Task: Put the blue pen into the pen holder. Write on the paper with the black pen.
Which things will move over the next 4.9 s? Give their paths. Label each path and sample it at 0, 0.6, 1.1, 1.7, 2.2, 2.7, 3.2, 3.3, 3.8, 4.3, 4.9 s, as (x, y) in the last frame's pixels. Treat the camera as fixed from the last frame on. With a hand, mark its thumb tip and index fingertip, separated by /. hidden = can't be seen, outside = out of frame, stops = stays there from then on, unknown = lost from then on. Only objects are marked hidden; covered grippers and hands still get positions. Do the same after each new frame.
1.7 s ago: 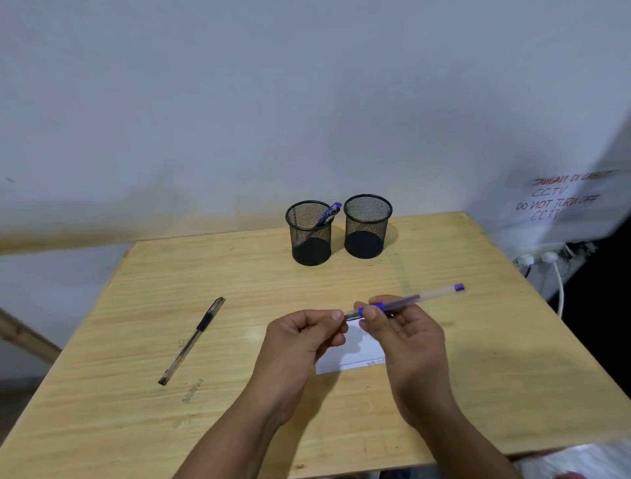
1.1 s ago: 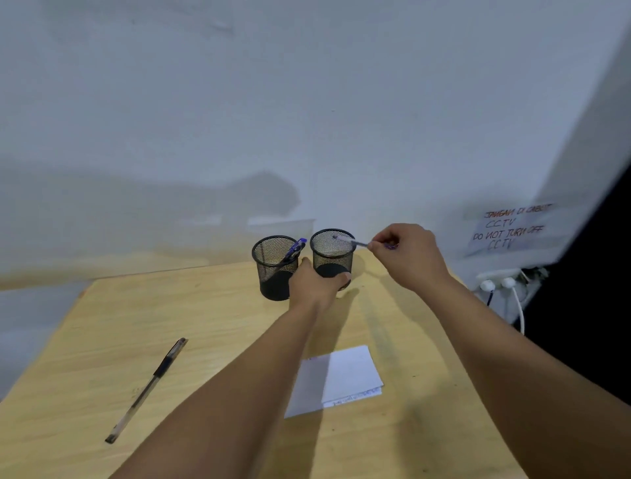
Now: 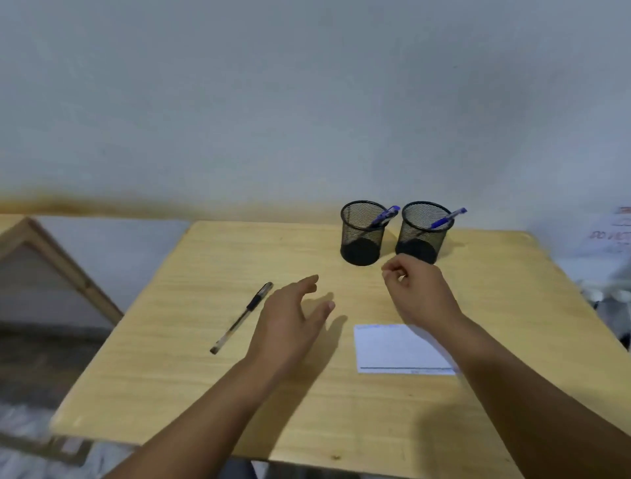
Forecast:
clear pen with black grip: (242, 318) (238, 324) (320, 324) (424, 340) (412, 335) (403, 332) (429, 388) (431, 388) (443, 356) (445, 307) (449, 316)
clear pen cap with black clip: (265, 289) (291, 284) (319, 278) (408, 310) (403, 316) (396, 315) (320, 297) (316, 303) (314, 315) stops
left hand: (331, 299)/(317, 272) (222, 333)/(229, 339) (321, 354)/(324, 358) (413, 315)/(418, 315) (402, 312)/(410, 312) (398, 311)/(409, 317) (324, 292)/(328, 297) (317, 302)/(317, 320) (384, 347)/(374, 310) (385, 352)/(374, 315) (384, 352)/(374, 312)
right hand: (387, 270)/(382, 270) (264, 303)/(257, 288) (318, 311)/(319, 298) (427, 339)/(409, 338) (412, 332)/(409, 337) (402, 329)/(411, 354) (420, 369)/(416, 338) (423, 369)/(420, 337) (439, 336)/(424, 320) (415, 312)/(411, 308) (413, 318)/(416, 325)

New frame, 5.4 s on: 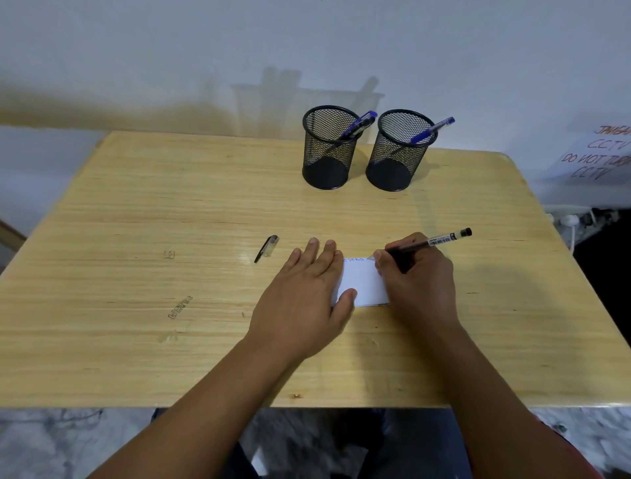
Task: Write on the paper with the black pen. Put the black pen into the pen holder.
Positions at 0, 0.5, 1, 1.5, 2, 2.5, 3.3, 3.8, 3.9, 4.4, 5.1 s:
clear pen with black grip: (421, 245) (424, 245) (424, 245) (429, 246) (428, 244) (445, 245) (466, 280) (448, 285) (447, 283) (439, 285) (428, 290)
clear pen cap with black clip: (266, 248) (266, 248) (266, 248) (266, 248) (266, 248) (266, 248) (266, 248) (291, 247) (311, 247) (340, 263) (355, 272)
left hand: (351, 285)/(340, 243) (352, 285)/(341, 243) (352, 284)/(341, 244) (352, 286)/(341, 245) (352, 285)/(341, 244) (352, 285)/(341, 244) (283, 232)/(285, 216) (292, 228)/(296, 223) (302, 229)/(301, 221) (320, 264)/(316, 248) (333, 270)/(332, 260)
right hand: (381, 251)/(385, 254) (384, 252)/(388, 254) (385, 253)/(390, 254) (388, 251)/(393, 253) (388, 251)/(394, 252) (399, 246)/(402, 249) (423, 269)/(415, 271) (401, 281)/(403, 276) (392, 282)/(397, 271) (377, 282)/(390, 272) (373, 286)/(387, 278)

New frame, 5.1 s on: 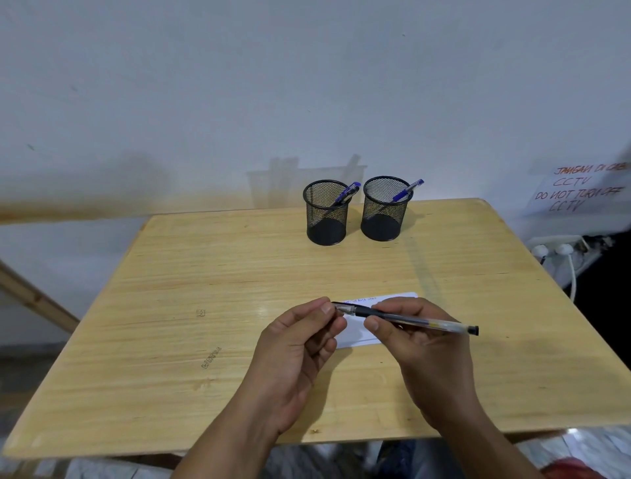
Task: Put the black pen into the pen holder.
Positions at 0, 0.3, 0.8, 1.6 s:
clear pen with black grip: (409, 320) (411, 321) (438, 229) (411, 192)
clear pen cap with black clip: (345, 308) (350, 311) (430, 276) hidden
left hand: (332, 311)/(332, 303) (338, 314)/(341, 308) (372, 274)/(368, 270) (391, 222)/(376, 215)
right hand: (366, 322)/(376, 313) (367, 320)/(374, 315) (432, 244)/(422, 233) (409, 194)/(403, 180)

